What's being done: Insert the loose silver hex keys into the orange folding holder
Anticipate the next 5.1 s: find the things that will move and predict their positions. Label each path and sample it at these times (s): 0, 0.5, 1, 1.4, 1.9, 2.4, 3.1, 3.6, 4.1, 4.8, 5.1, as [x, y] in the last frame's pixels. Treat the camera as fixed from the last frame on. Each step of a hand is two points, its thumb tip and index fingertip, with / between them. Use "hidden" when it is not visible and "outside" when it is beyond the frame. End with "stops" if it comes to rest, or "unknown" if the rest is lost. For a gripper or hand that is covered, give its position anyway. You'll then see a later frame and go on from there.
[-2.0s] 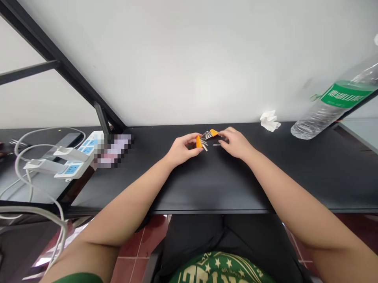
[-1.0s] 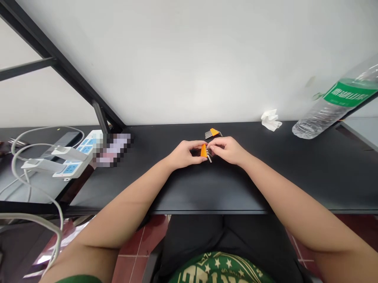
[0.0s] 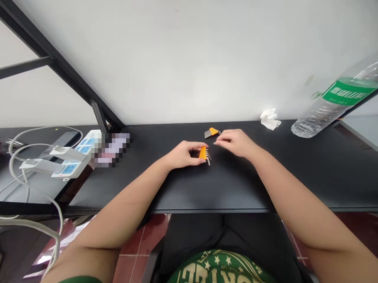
small silver hex key: hidden [217, 144] [219, 144] [220, 146] [221, 146] [208, 146] [208, 146] [208, 147] [209, 145] hidden hidden
right hand: [217, 143]/[216, 147] [225, 148]/[225, 150] [226, 148]/[225, 148] [227, 150]/[226, 149] [230, 151]/[230, 150] [215, 146]/[215, 151] [215, 146]/[215, 152] [214, 146]/[212, 152] [208, 146]/[212, 145] [222, 146]/[224, 146] [223, 154]/[224, 153]

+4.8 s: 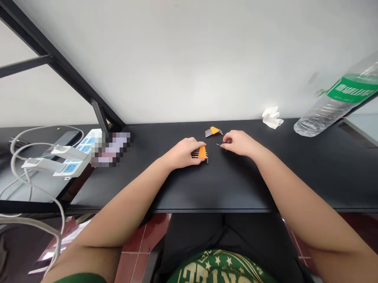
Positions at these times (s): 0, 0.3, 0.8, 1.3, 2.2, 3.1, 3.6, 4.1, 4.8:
orange hex key holder: [202, 153] [202, 152] [202, 152] [205, 154] [204, 151] [184, 136] stops
orange hex key holder: [214, 130] [214, 130] [214, 130] [214, 130] [214, 130] [213, 130] [204, 144] [200, 147] [200, 146]
tiny silver hex key: [219, 145] [217, 147] [208, 146] [207, 147] [207, 144] hidden hidden hidden hidden
left hand: [202, 159]/[206, 146] [201, 159]/[205, 145] [202, 158]/[205, 146] [205, 160]/[209, 149] [205, 158]/[208, 146] [186, 138]/[184, 134] [205, 155]/[204, 141] [204, 154]/[203, 148] [205, 154]/[204, 144]
right hand: [222, 145]/[224, 145] [223, 153]/[224, 152] [216, 146]/[214, 150] [212, 151]/[209, 150] [210, 148]/[206, 148] [221, 135]/[217, 128] [209, 149]/[209, 147] [207, 151]/[205, 148] [209, 147]/[205, 146]

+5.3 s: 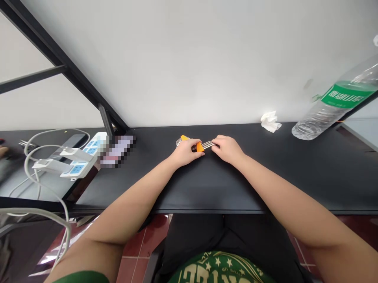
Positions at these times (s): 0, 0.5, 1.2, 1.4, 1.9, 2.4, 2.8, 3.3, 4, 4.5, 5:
left hand: [204, 154]/[202, 149] [202, 156]/[202, 149] [202, 156]/[201, 149] [202, 156]/[201, 149] [202, 156]/[202, 148] [205, 157]/[203, 143] [210, 161]/[208, 146] [205, 155]/[202, 144] stops
right hand: [215, 146]/[214, 150] [222, 144]/[223, 149] [221, 148]/[226, 152] [219, 151]/[227, 154] [219, 147]/[215, 145] [213, 143]/[212, 141] [206, 147]/[211, 152] [217, 135]/[219, 138] [226, 135]/[227, 141] [227, 136]/[223, 135] [221, 143]/[219, 143]

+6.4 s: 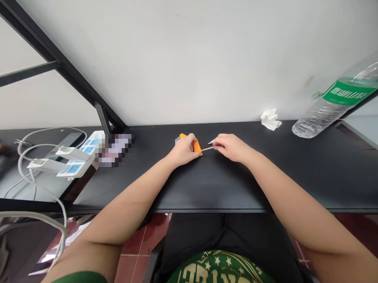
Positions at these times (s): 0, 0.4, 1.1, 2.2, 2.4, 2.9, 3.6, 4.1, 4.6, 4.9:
left hand: [201, 155]/[196, 146] [207, 157]/[201, 148] [204, 156]/[199, 146] [204, 156]/[199, 146] [204, 156]/[198, 146] [205, 156]/[200, 146] [205, 156]/[200, 145] [207, 157]/[202, 146] [207, 154]/[202, 141] [203, 155]/[202, 142]
right hand: [217, 147]/[216, 151] [207, 151]/[207, 149] [223, 142]/[220, 143] [219, 151]/[217, 153] [218, 148]/[215, 153] [221, 142]/[219, 142] [218, 148]/[215, 150] [213, 149]/[208, 152] [206, 144]/[208, 149] [224, 137]/[220, 137]

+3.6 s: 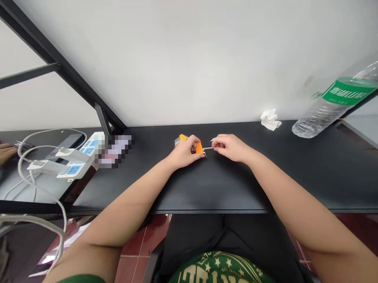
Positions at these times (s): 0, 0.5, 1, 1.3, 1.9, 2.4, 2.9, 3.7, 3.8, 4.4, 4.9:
silver hex key: hidden hidden hidden hidden [217, 144] [207, 146] [206, 145] hidden hidden hidden hidden
right hand: [217, 148]/[214, 150] [212, 150]/[207, 152] [205, 145]/[207, 149] [223, 138]/[219, 137] [225, 146]/[224, 148] [214, 147]/[212, 150] [214, 144]/[211, 149] [224, 138]/[219, 137] [224, 137]/[219, 137] [223, 140]/[218, 140] [221, 151]/[221, 151]

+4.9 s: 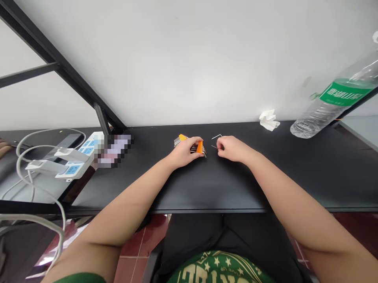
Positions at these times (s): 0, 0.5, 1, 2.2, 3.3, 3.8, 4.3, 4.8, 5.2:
thin silver hex key: [214, 147] [207, 144] [206, 145] [208, 143] hidden hidden hidden hidden hidden
thin silver hex key: hidden hidden hidden hidden [215, 139] [214, 146] [207, 146] stops
right hand: [221, 151]/[221, 152] [214, 143]/[211, 148] [213, 143]/[210, 148] [207, 143]/[213, 148] [222, 143]/[219, 143] [220, 151]/[219, 151] [213, 148]/[211, 150] [212, 147]/[213, 151] [208, 148]/[207, 152]

